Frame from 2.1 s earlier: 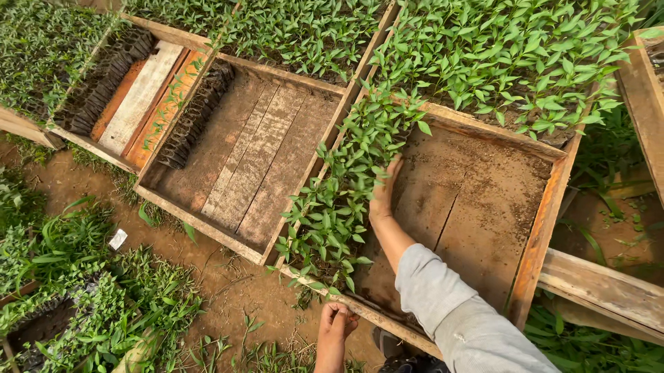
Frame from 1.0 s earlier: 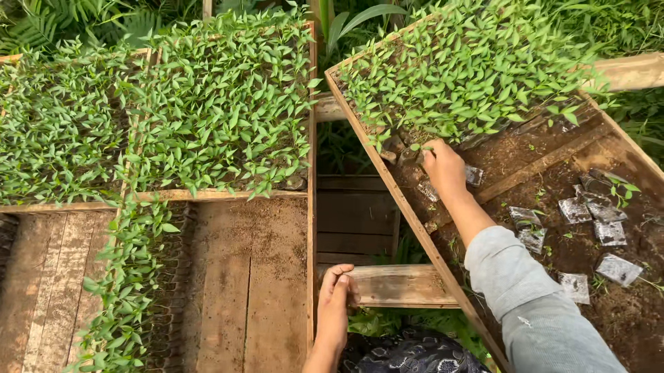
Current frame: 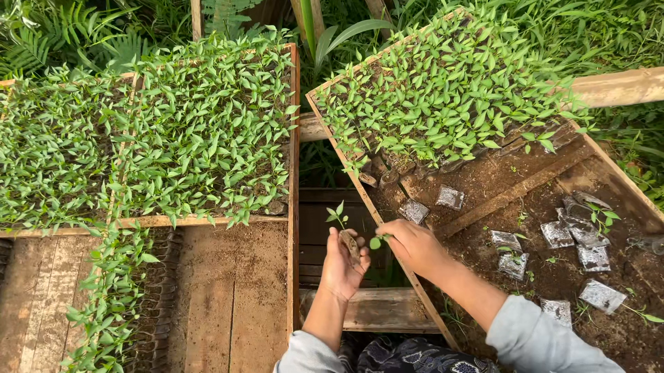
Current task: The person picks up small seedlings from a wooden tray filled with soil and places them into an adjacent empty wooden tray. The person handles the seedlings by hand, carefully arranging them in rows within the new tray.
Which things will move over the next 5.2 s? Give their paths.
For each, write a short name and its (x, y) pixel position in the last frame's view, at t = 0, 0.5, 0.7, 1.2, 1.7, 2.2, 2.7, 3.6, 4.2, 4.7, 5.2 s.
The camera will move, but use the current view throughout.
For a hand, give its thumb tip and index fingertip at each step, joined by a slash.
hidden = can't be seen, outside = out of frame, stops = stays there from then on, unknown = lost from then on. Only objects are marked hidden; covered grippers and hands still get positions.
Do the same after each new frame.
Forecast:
bunch of seedlings in soil plugs: (348, 238) (356, 234) (371, 229) (373, 233) (352, 241) (359, 227) (365, 230) (369, 233) (347, 235) (356, 263) (343, 279)
left hand: (332, 228)/(355, 235) (351, 217)/(369, 219) (367, 211)/(385, 209) (369, 219)/(389, 235) (345, 222)/(369, 227) (344, 208)/(376, 209) (353, 214)/(377, 216) (359, 219)/(376, 217) (328, 220)/(356, 218) (345, 244)/(361, 231) (328, 265)/(349, 246)
right hand: (389, 235)/(379, 227) (413, 181)/(414, 178) (404, 223)/(400, 216) (379, 228)/(382, 228) (399, 177)/(397, 163) (397, 217)/(393, 213) (385, 214)/(383, 210) (391, 227)/(388, 222) (394, 179)/(391, 176) (380, 241)/(374, 232) (367, 247)/(364, 243)

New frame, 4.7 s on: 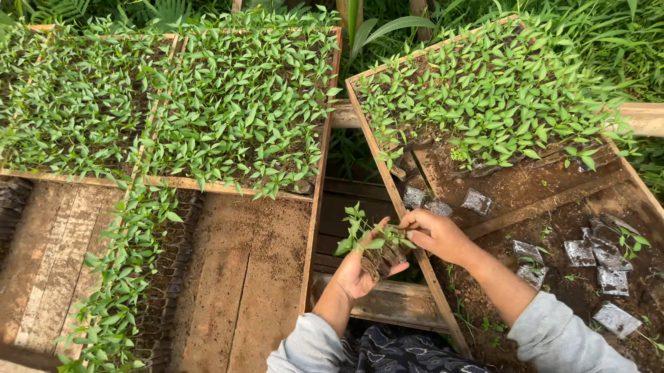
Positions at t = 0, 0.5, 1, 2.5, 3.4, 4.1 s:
bunch of seedlings in soil plugs: (380, 252) (366, 265) (357, 271) (197, 210) (193, 205) (193, 205)
left hand: (371, 231)/(388, 221) (355, 249)/(375, 234) (342, 252)/(365, 243) (154, 318)/(182, 296) (236, 294)/(261, 275) (384, 246)/(398, 236)
right hand: (409, 233)/(403, 223) (396, 236)/(393, 233) (383, 263)/(380, 259) (194, 228)/(200, 192) (266, 228)/(263, 204) (479, 181)/(484, 174)

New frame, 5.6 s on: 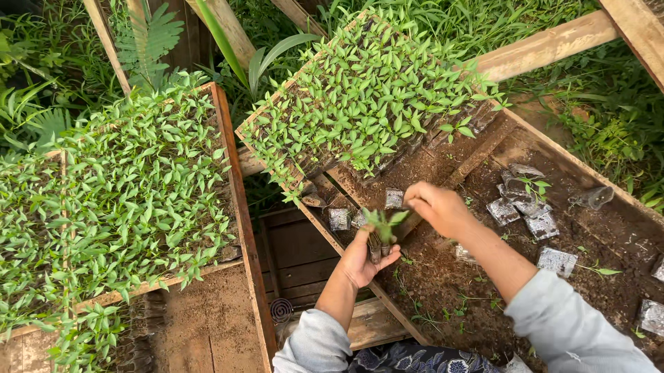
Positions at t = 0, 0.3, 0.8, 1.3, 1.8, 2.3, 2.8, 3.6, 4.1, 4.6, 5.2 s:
bunch of seedlings in soil plugs: (380, 236) (367, 237) (377, 232) (379, 233) (371, 242) (302, 316) outside (151, 350) (132, 356) (132, 356) hidden
pale plastic-wrapped soil plug: hidden hidden hidden (428, 146) (416, 174) stops
left hand: (373, 223)/(388, 231) (364, 219)/(378, 228) (364, 210)/(392, 210) (364, 218)/(392, 220) (359, 231)/(379, 228) (281, 311)/(303, 295) outside outside outside/(223, 367) (294, 315)/(308, 294) (353, 271)/(367, 256)
right hand: (413, 203)/(408, 198) (429, 146)/(439, 129) (416, 226)/(406, 220) (428, 152)/(425, 141) (445, 166)/(439, 165) (336, 301)/(335, 299) outside/(199, 356) (153, 369)/(150, 335) (246, 309)/(238, 291) (380, 183)/(382, 182) (474, 230)/(475, 226)

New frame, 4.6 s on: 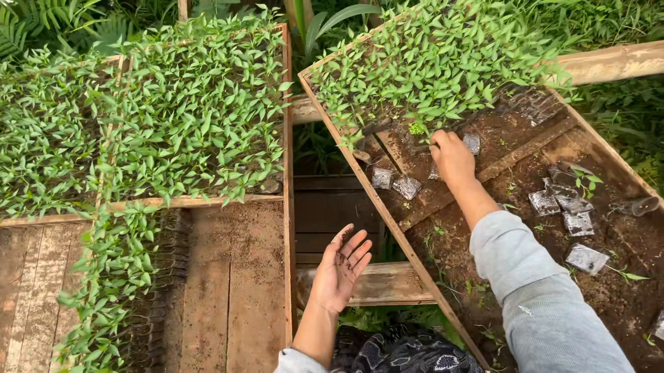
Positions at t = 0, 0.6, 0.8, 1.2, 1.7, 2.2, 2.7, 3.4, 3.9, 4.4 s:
bunch of seedlings in soil plugs: hidden hidden hidden hidden hidden hidden (413, 135) (378, 213) (355, 227) (337, 221)
dark wrapped soil plug: hidden (516, 202) (499, 204) stops
left hand: (338, 239)/(351, 226) (400, 213)/(412, 206) (388, 212)/(399, 204) (364, 212)/(376, 203) (371, 207)/(380, 199) (351, 209)/(358, 199) (349, 207)/(356, 197) (365, 203)/(374, 202) (349, 220)/(360, 221) (325, 215)/(343, 214)
right hand: (432, 146)/(435, 145) (513, 207)/(515, 204) (519, 212)/(515, 208) (415, 153)/(417, 143) (410, 205)/(409, 199) (415, 167)/(408, 154) (416, 140)/(416, 134) (396, 206)/(386, 206) (358, 225)/(344, 215) (374, 230)/(358, 221)

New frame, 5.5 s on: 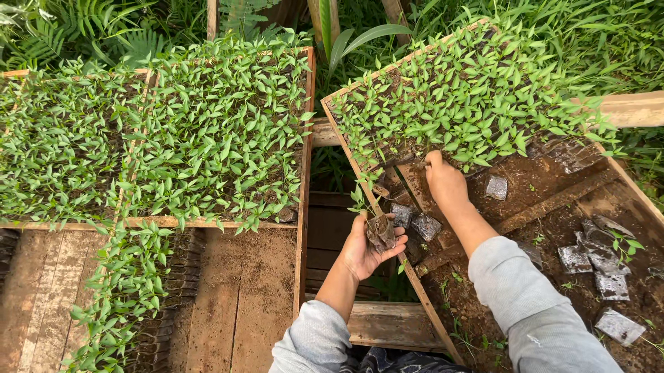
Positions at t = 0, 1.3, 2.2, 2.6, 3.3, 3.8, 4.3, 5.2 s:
bunch of seedlings in soil plugs: (378, 229) (378, 234) (363, 244) (362, 266) (205, 344) (180, 326) (178, 323) (170, 312)
left hand: (366, 212)/(394, 215) (365, 224)/(382, 219) (351, 235)/(372, 234) (347, 263)/(358, 256) (175, 365)/(196, 337) outside outside (270, 314)/(280, 298)
right hand: (431, 168)/(431, 161) (398, 231)/(397, 225) (411, 209)/(407, 206) (393, 255)/(390, 252) outside/(203, 330) (182, 347)/(180, 312) (184, 341)/(184, 307) (449, 191)/(456, 178)

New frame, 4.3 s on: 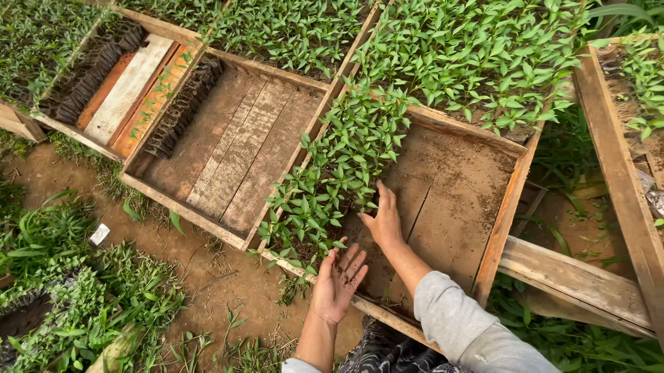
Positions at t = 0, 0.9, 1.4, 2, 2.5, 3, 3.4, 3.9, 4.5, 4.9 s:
bunch of seedlings in soil plugs: (363, 195) (367, 180) (367, 180) hidden hidden hidden hidden hidden hidden hidden
left hand: (332, 251)/(343, 247) (505, 207)/(506, 200) (551, 192)/(550, 190) outside outside outside outside outside outside outside
right hand: (360, 214)/(379, 182) outside outside outside outside outside outside outside outside outside

